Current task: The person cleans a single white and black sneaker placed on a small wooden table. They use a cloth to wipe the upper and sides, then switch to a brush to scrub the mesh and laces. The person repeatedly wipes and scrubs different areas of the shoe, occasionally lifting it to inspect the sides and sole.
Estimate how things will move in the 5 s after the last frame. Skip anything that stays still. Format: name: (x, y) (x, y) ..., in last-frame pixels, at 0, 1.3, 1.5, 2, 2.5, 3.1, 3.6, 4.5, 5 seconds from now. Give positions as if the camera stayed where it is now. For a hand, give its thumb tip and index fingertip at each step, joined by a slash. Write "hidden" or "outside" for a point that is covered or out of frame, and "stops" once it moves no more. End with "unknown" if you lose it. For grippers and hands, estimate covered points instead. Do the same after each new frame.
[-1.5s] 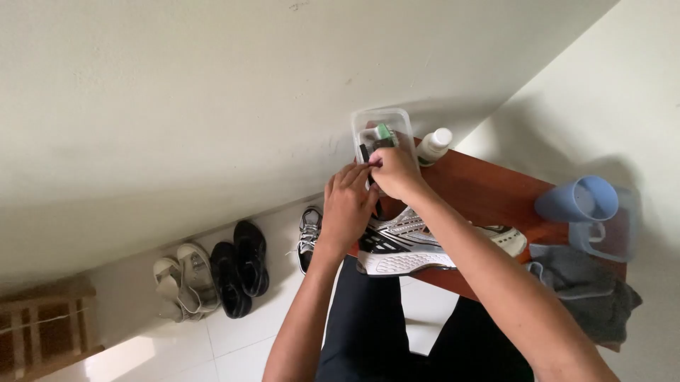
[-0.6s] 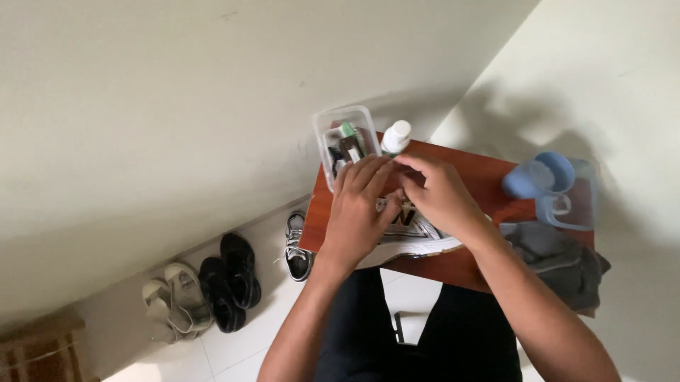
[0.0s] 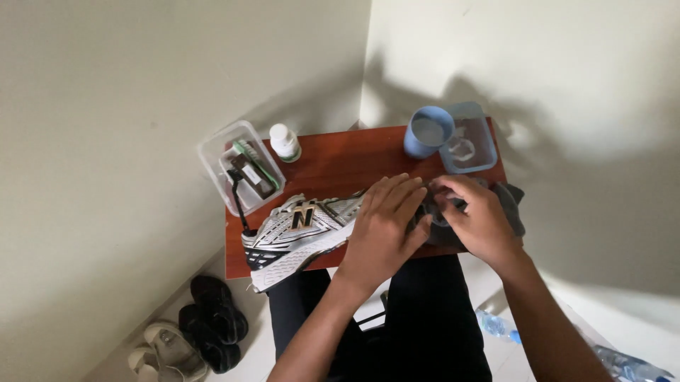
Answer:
white and black sneaker: (306, 236) (306, 236) (306, 236) (320, 243) (316, 248) (316, 248) (321, 246) stops
dark gray cloth: (467, 212) (470, 220) (453, 218) (428, 221) (444, 220) (438, 223) (428, 228) (412, 229) (419, 229)
left hand: (433, 217)/(426, 190) (448, 191)/(444, 181) (391, 206)/(375, 183) (362, 255)/(350, 217) (353, 261)/(343, 215) (361, 263)/(343, 215) (364, 260)/(344, 215) (363, 259)/(340, 215) (366, 256)/(347, 218)
right hand: (439, 200)/(435, 177) (504, 186)/(484, 200) (505, 180)/(474, 179) (421, 194)/(419, 183) (401, 221)/(387, 199) (385, 243)/(380, 227) (369, 254)/(364, 244) (394, 231)/(387, 215) (387, 221)/(381, 221)

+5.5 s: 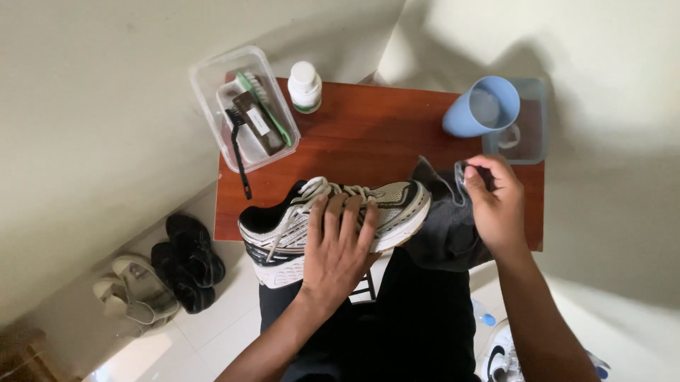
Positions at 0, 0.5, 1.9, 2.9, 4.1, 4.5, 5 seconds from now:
white and black sneaker: (331, 226) (351, 230) (364, 214) (344, 207) (325, 183) stops
dark gray cloth: (448, 221) (469, 204) (479, 237) (502, 218) (494, 201) (489, 213) (484, 223)
left hand: (374, 252)/(373, 202) (407, 258)/(372, 219) (420, 225)/(391, 195) (377, 199)/(390, 180) (486, 239)/(496, 208) (469, 255)/(474, 219) (308, 276)/(313, 245)
right hand: (471, 168)/(470, 163) (501, 173)/(514, 152) (513, 247)/(518, 246) (562, 216)/(555, 211) (484, 226)/(498, 194) (489, 223)/(499, 191) (344, 216)/(334, 192)

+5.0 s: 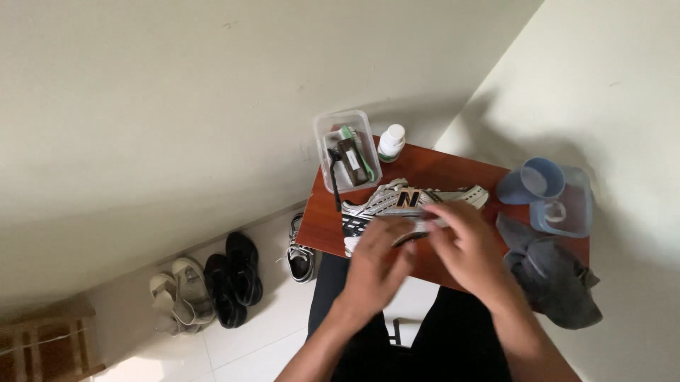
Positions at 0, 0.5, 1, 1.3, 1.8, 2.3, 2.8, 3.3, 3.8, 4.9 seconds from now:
white and black sneaker: (404, 208) (404, 208) (404, 208) (410, 202) (390, 207) (438, 187) (464, 222) (463, 243) (460, 238) (459, 237)
black long-handled brush: (334, 178) (336, 157) (355, 147) (378, 130) (537, 146) (554, 214) (572, 260) (581, 323) (585, 326) (605, 326)
left hand: (413, 246)/(416, 229) (303, 213)/(310, 204) (347, 210)/(348, 205) (410, 201)/(409, 195) (475, 215)/(473, 172) (491, 216)/(477, 169) (520, 279)/(498, 241) (522, 334)/(513, 303) (522, 333)/(512, 306) (517, 320)/(509, 299)
right hand: (429, 225)/(424, 207) (350, 180)/(349, 173) (352, 152)/(358, 147) (388, 143)/(390, 138) (541, 167)/(527, 162) (576, 202)/(542, 229) (589, 249)/(582, 274) (546, 300)/(582, 334) (561, 300)/(586, 332) (591, 301)/(604, 341)

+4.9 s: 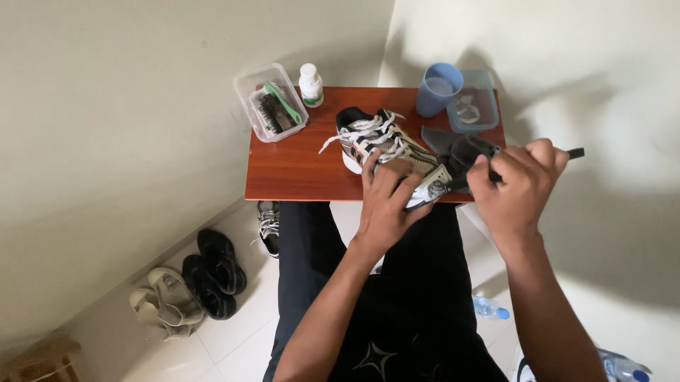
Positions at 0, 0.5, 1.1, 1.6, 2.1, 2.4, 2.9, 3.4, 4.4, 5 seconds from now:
black long-handled brush: (499, 174) (482, 176) (475, 185) (481, 180) (479, 182) (479, 179) (481, 178) (489, 175) (475, 189) (476, 187)
left hand: (435, 193)/(421, 176) (437, 196)/(422, 176) (436, 204)/(422, 178) (436, 199)/(419, 174) (434, 199)/(417, 172) (433, 198)/(419, 176) (434, 199)/(422, 179) (436, 201)/(422, 177) (432, 208)/(419, 177) (435, 208)/(419, 181)
right hand: (485, 158)/(501, 186) (464, 161)/(476, 189) (457, 171)/(469, 197) (467, 163)/(482, 192) (469, 161)/(477, 192) (468, 160)/(477, 188) (466, 161)/(478, 189) (478, 156)/(489, 186) (462, 171)/(473, 201) (460, 169)/(473, 201)

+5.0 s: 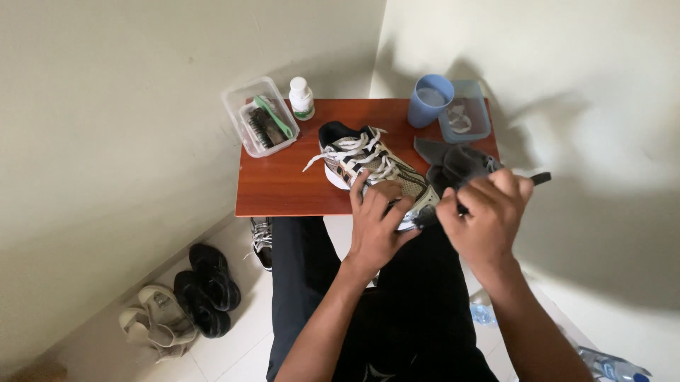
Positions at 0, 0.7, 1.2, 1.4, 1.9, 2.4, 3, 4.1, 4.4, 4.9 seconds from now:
black long-handled brush: (470, 204) (453, 244) (452, 255) (448, 261) (444, 261) (440, 262) (437, 258) (444, 261) (435, 272) (435, 270)
left hand: (429, 226)/(413, 199) (427, 226)/(412, 205) (424, 228)/(411, 212) (422, 229)/(411, 210) (420, 232)/(409, 213) (422, 233)/(411, 212) (430, 243)/(416, 220) (415, 244)/(406, 216) (413, 240)/(400, 216) (420, 242)/(412, 221)
right hand: (453, 185)/(467, 218) (452, 228)/(439, 243) (444, 242)/(430, 251) (443, 251)/(429, 259) (437, 254)/(424, 263) (436, 261)/(421, 265) (435, 246)/(420, 256) (443, 247)/(427, 253) (437, 261)/(421, 268) (434, 253)/(420, 263)

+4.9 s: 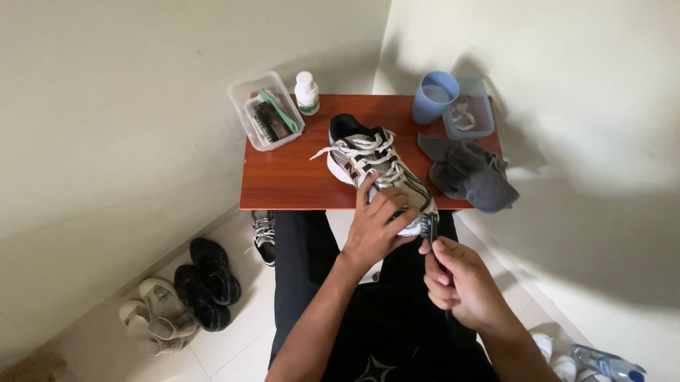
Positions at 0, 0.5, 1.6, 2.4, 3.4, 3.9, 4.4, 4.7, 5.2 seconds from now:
white and black sneaker: (377, 170) (376, 169) (378, 169) (381, 169) (370, 134) stops
black long-handled brush: (438, 261) (437, 254) (429, 263) (432, 250) (354, 179) (282, 160) (281, 163) (284, 160) (289, 152)
left hand: (424, 232)/(416, 212) (422, 230)/(411, 206) (420, 233)/(413, 208) (390, 215)/(408, 223) (352, 200)/(343, 178) (277, 182)/(265, 168) (277, 185)/(265, 168) (279, 183)/(267, 166) (337, 156)/(329, 136)
right hand: (437, 244)/(423, 254) (444, 234)/(430, 246) (430, 248)/(419, 262) (433, 241)/(419, 247) (349, 180)/(341, 165) (291, 169)/(281, 157) (288, 168)/(281, 162) (286, 170)/(280, 156) (341, 143)/(339, 117)

